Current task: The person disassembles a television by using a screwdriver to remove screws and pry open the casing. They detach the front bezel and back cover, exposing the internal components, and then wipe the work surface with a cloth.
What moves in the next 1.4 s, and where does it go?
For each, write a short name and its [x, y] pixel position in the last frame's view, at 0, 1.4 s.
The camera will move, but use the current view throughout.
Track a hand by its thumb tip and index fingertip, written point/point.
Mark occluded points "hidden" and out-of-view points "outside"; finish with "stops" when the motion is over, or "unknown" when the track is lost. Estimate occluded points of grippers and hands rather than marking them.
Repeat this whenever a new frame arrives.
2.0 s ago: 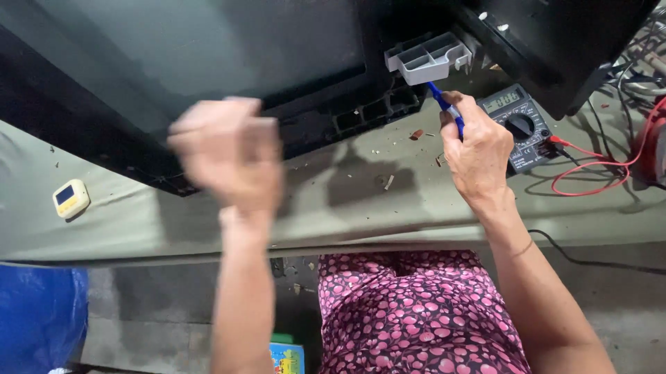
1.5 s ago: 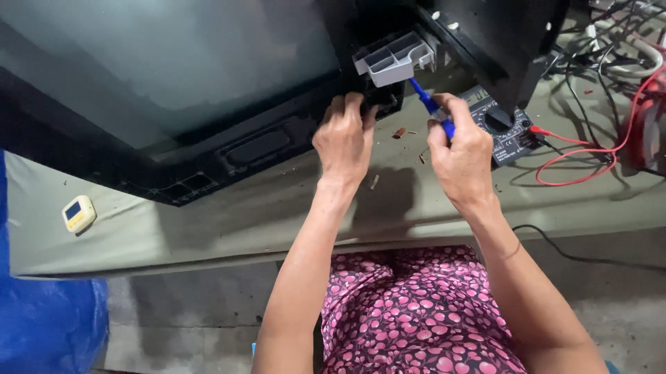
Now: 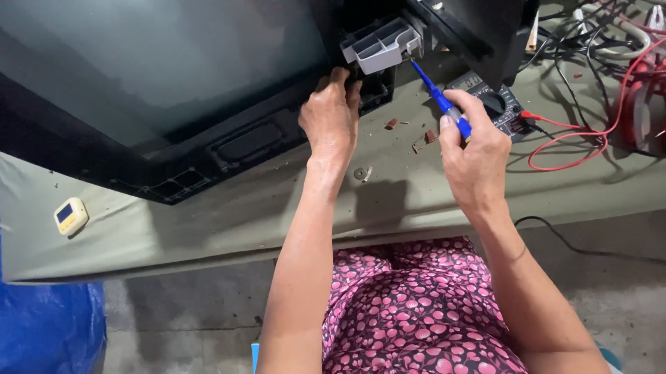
left hand: [357, 85]/[347, 77] [356, 107]/[349, 94]

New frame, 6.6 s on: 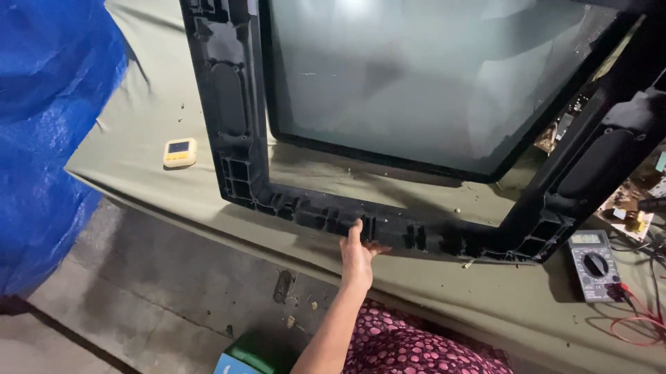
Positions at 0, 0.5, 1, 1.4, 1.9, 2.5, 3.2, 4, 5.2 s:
blue screwdriver: hidden hidden hidden [416, 274] [399, 271] [394, 270] [496, 272] [637, 254] [624, 235]
left hand: [359, 222]/[357, 234] [360, 233]/[357, 238] [357, 231]/[376, 244] [361, 239]/[369, 250] [360, 240]/[370, 248] [363, 238]/[378, 251] [415, 266]/[421, 278] [533, 239]/[525, 236] [564, 218]/[582, 187]

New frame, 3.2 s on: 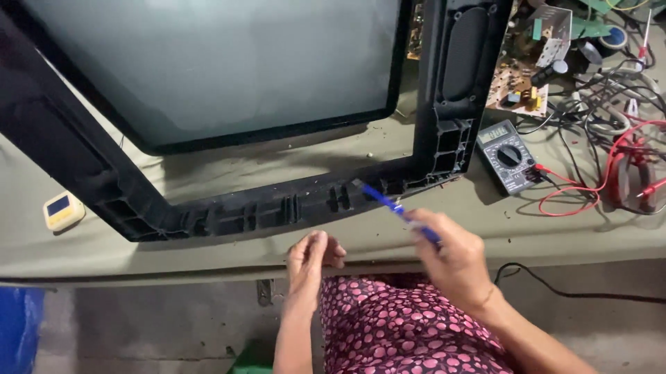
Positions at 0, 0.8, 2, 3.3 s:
blue screwdriver: [400, 211] [518, 140] [504, 125] [484, 204]
left hand: [325, 236]/[338, 245] [425, 163]/[420, 162] [453, 128]/[455, 91] [421, 178]/[411, 149]
right hand: [417, 233]/[413, 217] [529, 165]/[531, 143] [516, 151]/[513, 130] [493, 224]/[494, 209]

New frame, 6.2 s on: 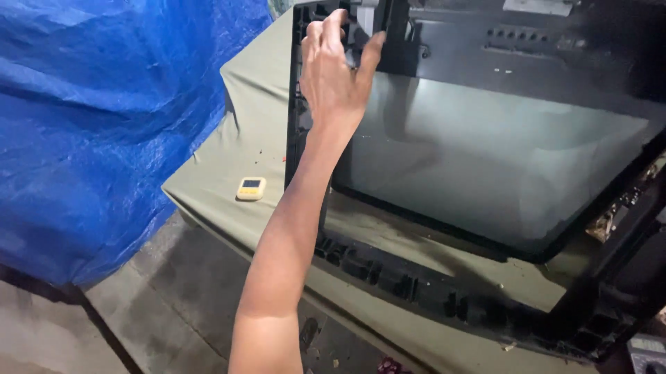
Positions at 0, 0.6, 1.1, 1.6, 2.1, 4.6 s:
blue screwdriver: hidden hidden [494, 98] [484, 104] [529, 88] hidden
black plastic TV front bezel: [416, 286] [421, 281] [416, 282] [421, 261] [440, 247] [442, 256]
left hand: [376, 37]/[343, 14] [379, 18]/[359, 19] [372, 25]/[361, 18] [390, 13]/[369, 3] [390, 19]/[376, 21] [428, 101]/[434, 77]

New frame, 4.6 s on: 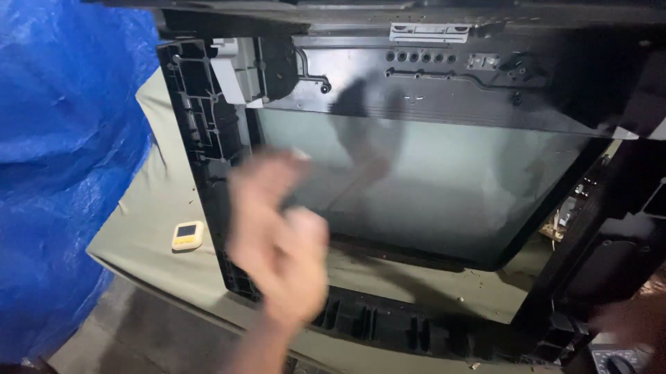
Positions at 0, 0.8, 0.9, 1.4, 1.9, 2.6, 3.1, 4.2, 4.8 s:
blue screwdriver: hidden [452, 188] [462, 169] [458, 138] [462, 134] [464, 137] [467, 134] [465, 125] [464, 121]
left hand: [286, 209]/[293, 169] [451, 201]/[463, 197] [440, 170]/[452, 170] [403, 116]/[410, 105] [407, 116]/[411, 103] [407, 118]/[414, 104] [435, 123]/[445, 114] [455, 121]/[458, 113] [452, 124]/[453, 116]

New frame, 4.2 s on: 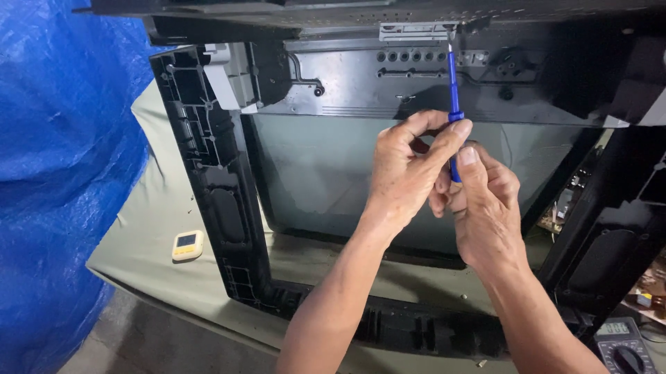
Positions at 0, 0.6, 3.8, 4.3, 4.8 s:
black plastic TV front bezel: [383, 324] [383, 324] outside outside [391, 348]
right hand: [464, 151]/[440, 170] [456, 158]/[442, 154] unknown

